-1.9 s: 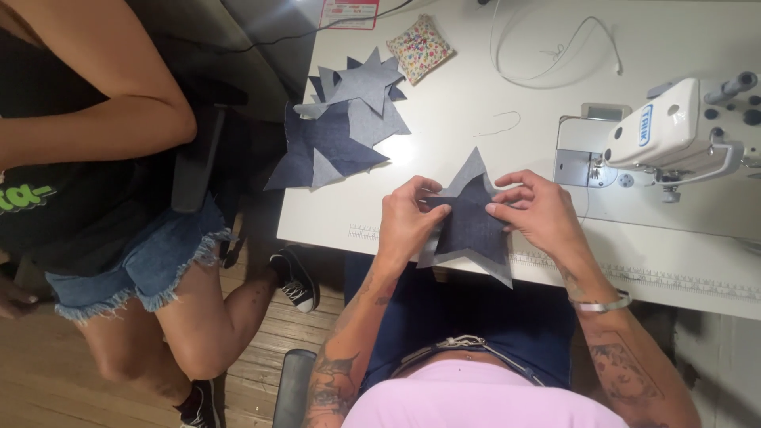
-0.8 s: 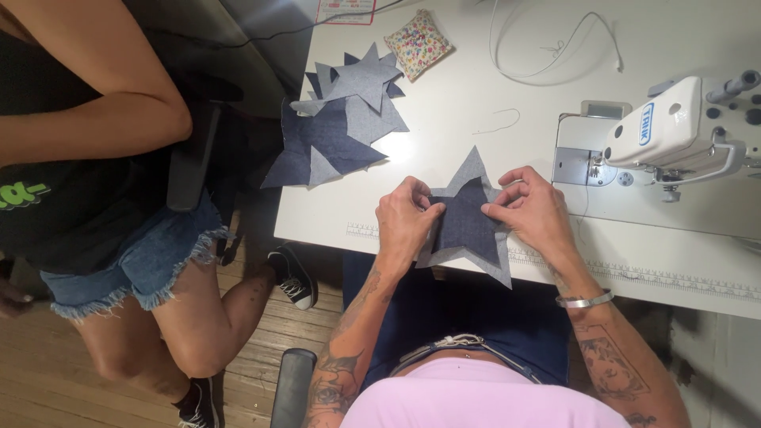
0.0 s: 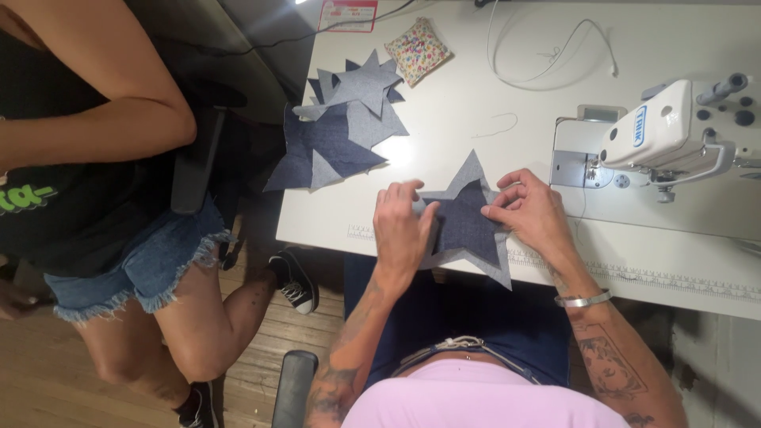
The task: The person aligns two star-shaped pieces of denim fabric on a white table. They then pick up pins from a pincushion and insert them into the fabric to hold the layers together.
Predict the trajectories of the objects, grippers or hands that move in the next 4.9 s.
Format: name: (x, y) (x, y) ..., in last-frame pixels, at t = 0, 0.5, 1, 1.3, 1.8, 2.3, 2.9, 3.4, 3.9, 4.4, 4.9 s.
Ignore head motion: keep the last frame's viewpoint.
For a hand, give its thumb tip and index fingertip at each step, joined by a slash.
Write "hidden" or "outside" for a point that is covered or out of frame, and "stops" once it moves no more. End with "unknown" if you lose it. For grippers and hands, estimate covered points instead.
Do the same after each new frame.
small dark denim star: (466, 221) (466, 224) (462, 222) (461, 222) (462, 225) (476, 224) (482, 223) (476, 221) (478, 226) (476, 223) (467, 223)
left hand: (434, 207)/(425, 191) (445, 234)/(432, 207) (427, 216)/(427, 195) (430, 209)/(424, 206) (427, 215)/(427, 216) (467, 234)/(474, 206) (476, 240)/(474, 193) (456, 218)/(454, 177) (470, 192)/(473, 187) (448, 206)/(443, 209) (433, 215)/(425, 220)
right hand: (484, 217)/(499, 191) (484, 217)/(501, 190) (483, 216)/(499, 188) (482, 216)/(499, 187) (481, 216)/(499, 187) (478, 216)/(498, 187) (528, 208)/(539, 192) (520, 229)/(523, 218) (505, 222)/(510, 210) (500, 215)/(513, 185) (492, 211)/(503, 179)

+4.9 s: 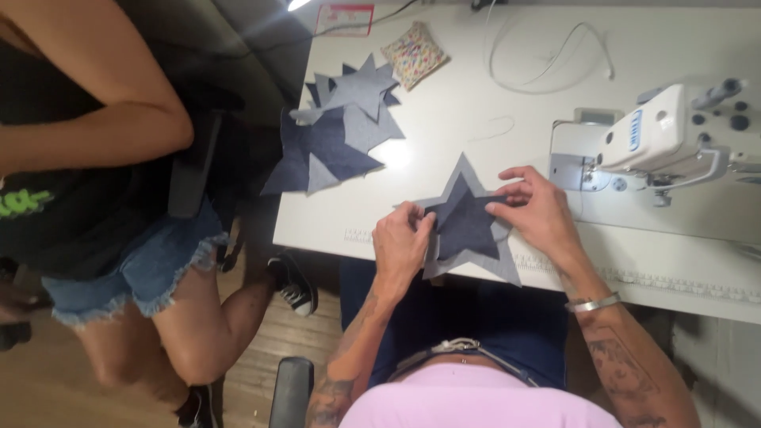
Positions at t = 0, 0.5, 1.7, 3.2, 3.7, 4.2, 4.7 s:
small dark denim star: (465, 221) (466, 222) (469, 221) (467, 221) (461, 197) stops
large light denim star: (466, 221) (466, 221) (466, 221) (468, 221) (464, 196) stops
left hand: (431, 213)/(423, 218) (429, 212)/(424, 218) (410, 208)/(410, 203) (456, 251)/(437, 221) (442, 226)/(432, 190) (440, 240)/(430, 189) (440, 241)/(414, 178)
right hand: (490, 209)/(501, 177) (493, 213)/(507, 181) (505, 207)/(517, 186) (493, 256)/(482, 236) (483, 234)/(480, 211) (481, 236)/(480, 212) (483, 240)/(467, 217)

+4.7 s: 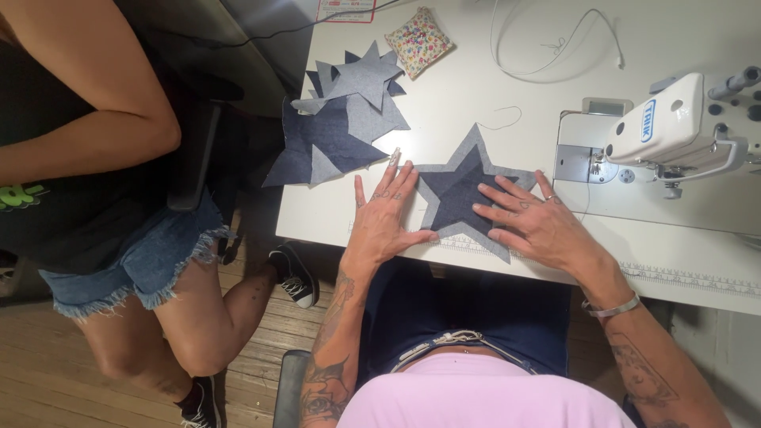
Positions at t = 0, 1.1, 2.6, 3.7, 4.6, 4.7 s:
left hand: (444, 236)/(418, 172) (445, 249)/(418, 174) (431, 186)/(429, 185) (430, 182)/(434, 178) (428, 181)/(423, 183) (427, 181)/(423, 181)
right hand: (487, 235)/(471, 212) (463, 239)/(441, 215) (506, 205)/(518, 177) (510, 209)/(519, 177) (506, 211)/(501, 186) (505, 211)/(501, 186)

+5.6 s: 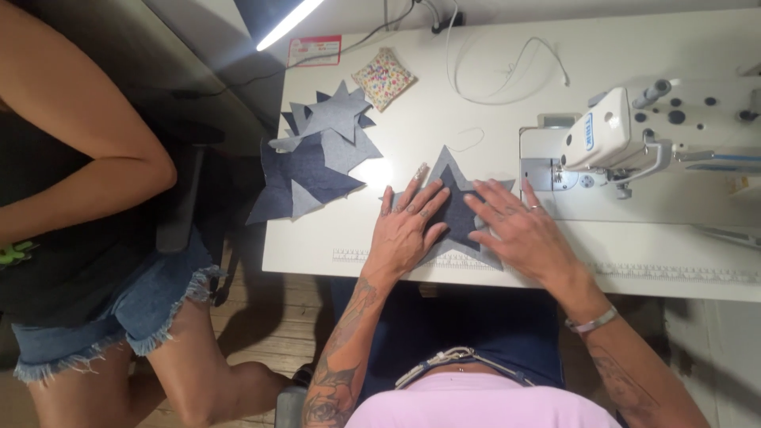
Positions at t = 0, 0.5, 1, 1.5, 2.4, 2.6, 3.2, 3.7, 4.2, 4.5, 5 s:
small dark denim star: (455, 213) (452, 215) (449, 211) (449, 212) (455, 217) (472, 202) (452, 208) (450, 212) (453, 210) (460, 209) (471, 215)
left hand: (447, 223)/(449, 189) (438, 219)/(449, 189) (434, 250)/(427, 202) (433, 248)/(408, 191) (447, 191)/(453, 186) (457, 185)/(460, 177) (424, 205)/(406, 189) (423, 200)/(408, 183) (423, 206)/(413, 191) (450, 216)/(416, 169) (459, 215)/(453, 193)
right hand: (466, 236)/(461, 196) (470, 232)/(456, 211) (470, 232)/(457, 210) (468, 236)/(462, 209) (496, 244)/(501, 222) (485, 229)/(511, 191) (476, 219)/(481, 220) (480, 213)/(494, 199) (486, 211)/(489, 204) (469, 185)/(466, 172) (479, 185)/(468, 168)

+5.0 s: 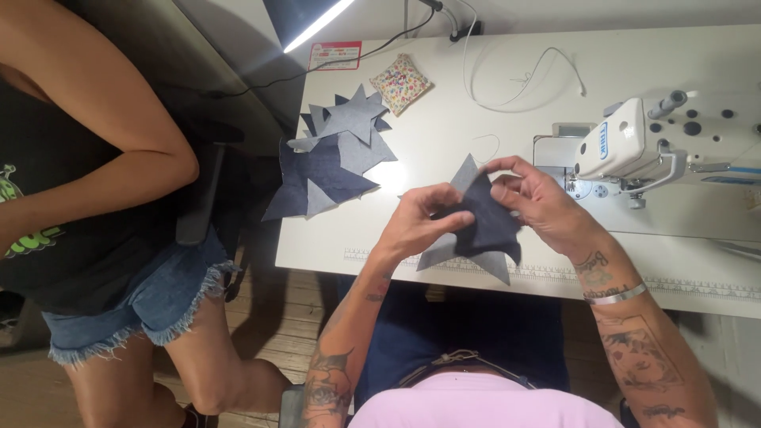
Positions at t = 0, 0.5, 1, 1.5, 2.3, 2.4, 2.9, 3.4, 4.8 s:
small dark denim star: (484, 220) (469, 215) stops
left hand: (472, 219)/(466, 197) (447, 206)/(441, 192) (444, 212)/(434, 200) (447, 210)/(435, 203) (446, 209)/(434, 202) (446, 208)/(433, 202) (449, 211)/(435, 203) (428, 209)/(419, 201) (428, 233)/(485, 249)
right hand: (492, 190)/(482, 174) (481, 216)/(495, 193) (486, 216)/(502, 195) (491, 216)/(503, 198) (503, 205)/(522, 188) stops

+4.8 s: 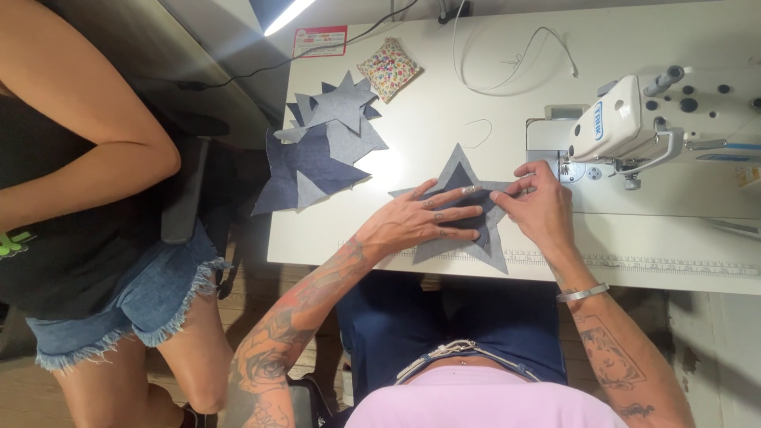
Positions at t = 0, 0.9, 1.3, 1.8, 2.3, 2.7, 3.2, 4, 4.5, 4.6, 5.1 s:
left hand: (421, 224)/(479, 239) (442, 232)/(457, 220) (441, 241)/(454, 224) (445, 245)/(456, 208) (445, 247)/(439, 193) (436, 258)/(412, 191) (435, 270)/(408, 193) (434, 269)/(404, 192) (432, 257)/(411, 190) (431, 239)/(429, 193) (449, 238)/(446, 193)
right hand: (496, 196)/(517, 176) (491, 273)/(476, 241) (490, 275)/(475, 242) (491, 277)/(476, 244) (468, 237)/(443, 226) (464, 245)/(440, 224) (464, 243)/(443, 215) (444, 234)/(428, 202) (482, 216)/(466, 185) (501, 219)/(485, 192) (481, 243)/(478, 212)

